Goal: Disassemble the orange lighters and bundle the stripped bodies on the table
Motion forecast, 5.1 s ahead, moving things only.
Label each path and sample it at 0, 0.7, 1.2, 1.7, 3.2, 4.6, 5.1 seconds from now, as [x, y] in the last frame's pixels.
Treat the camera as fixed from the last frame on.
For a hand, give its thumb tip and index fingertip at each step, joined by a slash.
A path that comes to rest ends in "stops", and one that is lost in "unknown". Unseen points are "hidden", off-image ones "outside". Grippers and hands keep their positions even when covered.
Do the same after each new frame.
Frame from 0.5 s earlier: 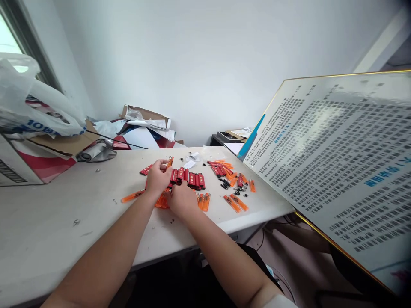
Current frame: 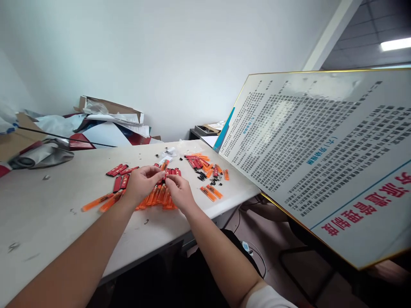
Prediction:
orange lighter: [163, 169] [203, 191] [216, 191] [216, 189] [310, 218] [266, 200] [222, 193]
left hand: [165, 173]/[163, 174] [176, 187]/[174, 171] [172, 184]/[171, 173] [168, 179]/[168, 173] stops
right hand: [166, 179]/[163, 180] [201, 197]/[203, 199] [223, 191]/[223, 192] [218, 193]/[223, 195] [313, 210]/[300, 221] [255, 200]/[259, 201] [224, 194]/[224, 191]

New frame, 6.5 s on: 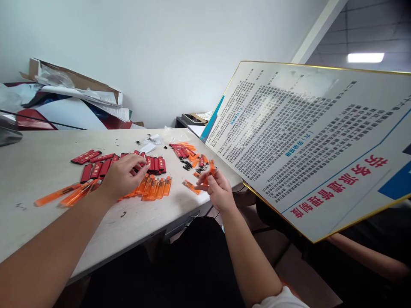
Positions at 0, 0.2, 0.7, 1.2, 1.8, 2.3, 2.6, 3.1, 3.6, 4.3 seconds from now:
orange lighter: [213, 170] [221, 181] [230, 186] [230, 186] [215, 183] [201, 180] [193, 181] stops
orange lighter: [191, 187] [191, 187] [191, 187] [191, 187] [191, 187] [191, 187] [191, 187] [189, 184] [219, 177] [237, 189]
right hand: [208, 175]/[206, 175] [219, 180]/[216, 183] [224, 182]/[224, 196] [224, 183]/[224, 194] [209, 186]/[216, 180] [199, 180]/[199, 177] [195, 180]/[194, 180] [190, 188]/[191, 189] [216, 178]/[213, 179] [243, 182]/[233, 188]

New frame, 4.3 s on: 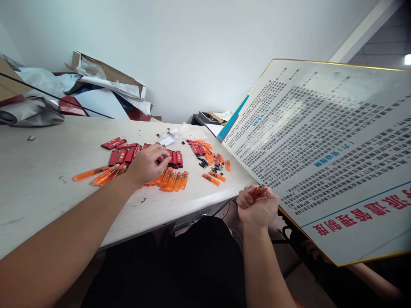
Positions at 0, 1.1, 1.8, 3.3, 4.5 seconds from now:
orange lighter: [217, 176] [217, 176] [211, 179] [219, 171] [149, 132]
orange lighter: [211, 180] [211, 180] [209, 180] [216, 172] [147, 131]
orange lighter: [258, 192] [209, 181] [206, 180] [214, 172] [141, 128]
left hand: [168, 158]/[169, 159] [169, 158]/[169, 160] [169, 158]/[169, 160] [170, 158]/[170, 161] [159, 149]/[157, 131]
right hand: [266, 187]/[253, 192] [212, 187]/[208, 180] [210, 183]/[208, 181] [206, 172]/[211, 172] [134, 129]/[136, 138]

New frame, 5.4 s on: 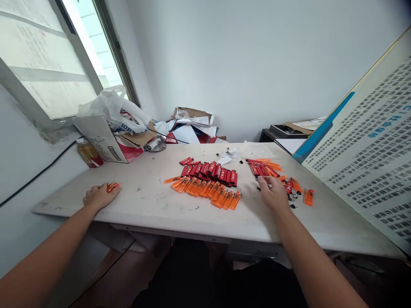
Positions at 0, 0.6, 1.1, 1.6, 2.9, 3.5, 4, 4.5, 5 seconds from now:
orange lighter: [171, 180] [171, 180] [172, 177] [157, 168] [153, 172] [157, 170] [165, 172] [176, 176] [211, 203]
left hand: [122, 186]/[109, 187] [136, 174]/[135, 170] [171, 181]/[173, 179] [161, 165]/[164, 169] [154, 166]/[155, 172] [160, 175]/[158, 170] [167, 169]/[167, 170] [176, 173]/[181, 176] [209, 196]/[209, 208]
right hand: [259, 177]/[259, 180] [263, 176]/[261, 180] [262, 176]/[260, 180] [262, 176]/[260, 181] [256, 179]/[256, 188] [254, 180]/[256, 190] [236, 199]/[243, 209] [244, 190]/[241, 195] [216, 198]/[214, 202]

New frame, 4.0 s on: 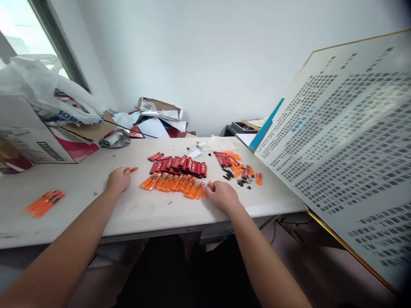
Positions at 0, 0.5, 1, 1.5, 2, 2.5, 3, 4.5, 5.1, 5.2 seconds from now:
orange lighter: [131, 170] [145, 173] [185, 196] [186, 198] [187, 198] [190, 199] [163, 178] [77, 195] [127, 178] [126, 180]
left hand: [134, 167]/[134, 168] [146, 170]/[151, 173] [182, 190]/[183, 201] [185, 190]/[186, 203] [185, 190]/[186, 205] [187, 191]/[189, 206] [165, 168]/[173, 176] [79, 198]/[80, 191] [133, 178]/[127, 178] [132, 177]/[126, 174]
right hand: [208, 189]/[213, 197] [214, 180]/[212, 185] [190, 191]/[188, 195] [190, 190]/[188, 199] [191, 194]/[189, 201] [194, 195]/[192, 200] [216, 195]/[212, 199] [212, 199]/[209, 203] [211, 186]/[213, 186] [214, 187]/[215, 187]

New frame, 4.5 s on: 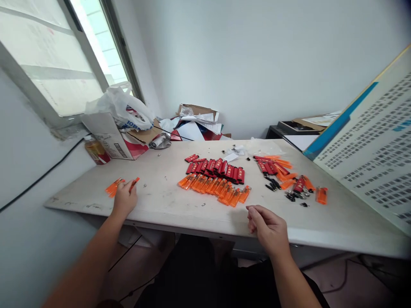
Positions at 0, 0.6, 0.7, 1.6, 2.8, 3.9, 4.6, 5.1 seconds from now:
orange lighter: [133, 184] [167, 175] stops
orange lighter: [245, 194] [249, 191] [253, 191] [211, 199] [215, 198] [202, 183] [191, 191] [125, 188]
left hand: [134, 187]/[135, 181] [171, 176]/[167, 174] [171, 175]/[167, 171] [213, 190]/[213, 190] [214, 190]/[217, 198] [203, 175]/[206, 183] [195, 191]/[196, 188] [132, 188]/[129, 190]
right hand: [250, 209]/[246, 212] [249, 194]/[251, 194] [252, 195]/[254, 195] [215, 195]/[212, 191] [216, 196]/[217, 202] [239, 195]/[238, 203] [239, 196]/[238, 204] [234, 199]/[236, 208]

